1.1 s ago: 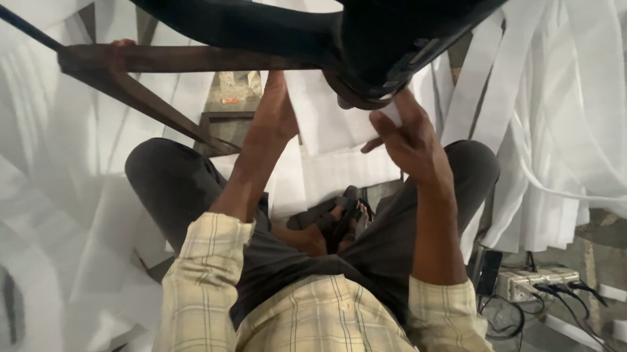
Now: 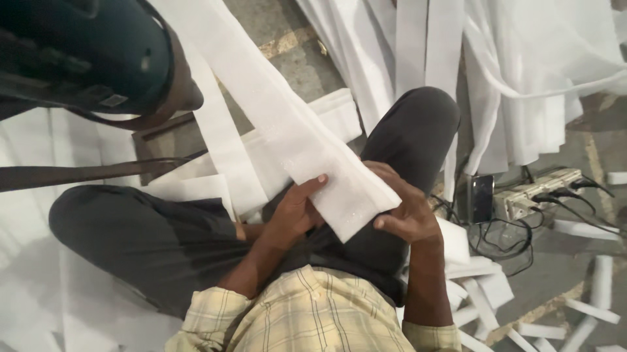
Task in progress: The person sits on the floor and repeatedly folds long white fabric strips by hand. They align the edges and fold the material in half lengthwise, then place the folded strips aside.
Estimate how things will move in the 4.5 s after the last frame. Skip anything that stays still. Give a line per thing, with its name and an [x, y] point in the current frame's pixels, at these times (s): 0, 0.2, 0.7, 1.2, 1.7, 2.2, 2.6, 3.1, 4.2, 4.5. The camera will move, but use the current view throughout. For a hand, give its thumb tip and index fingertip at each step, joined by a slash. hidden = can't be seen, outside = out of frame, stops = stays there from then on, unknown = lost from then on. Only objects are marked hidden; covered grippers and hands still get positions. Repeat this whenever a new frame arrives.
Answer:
layered long white strips: [284, 122] [276, 122] [249, 152] [193, 115] [249, 137] [264, 119] [260, 111] [319, 118] [385, 112] [366, 140]
left hand: [322, 177]/[335, 167] [315, 189]/[313, 165] [246, 180]/[254, 173] [167, 95]/[173, 86] [246, 161]/[243, 141] [291, 181]/[286, 164] [304, 182]/[302, 166] [311, 130]/[320, 124] [334, 51]/[352, 42] [303, 97]/[319, 86]
right hand: [375, 228]/[367, 172] [363, 201]/[362, 178] [294, 174]/[289, 165] [255, 91]/[244, 81] [288, 164]/[280, 151] [328, 193]/[329, 172] [335, 191]/[337, 171] [424, 206]/[433, 191] [604, 240]/outside [589, 225]/outside

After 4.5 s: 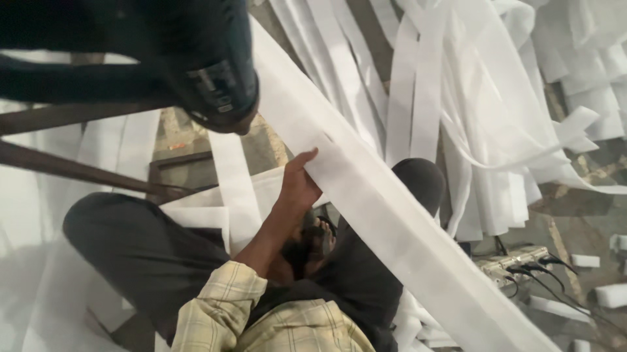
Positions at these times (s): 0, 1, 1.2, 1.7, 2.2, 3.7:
layered long white strips: [362, 191] [363, 227] [343, 224] [305, 212] [311, 190] [345, 203]
left hand: [315, 150]/[328, 144] [339, 253]/[333, 233] [319, 246]/[310, 228] [273, 212]/[266, 201] [248, 142]/[243, 135] [330, 215]/[325, 209]
right hand: [546, 280]/[587, 275] [406, 278]/[407, 217] [380, 269]/[370, 205] [309, 205]/[312, 191] [282, 143]/[279, 120] [355, 224]/[347, 196]

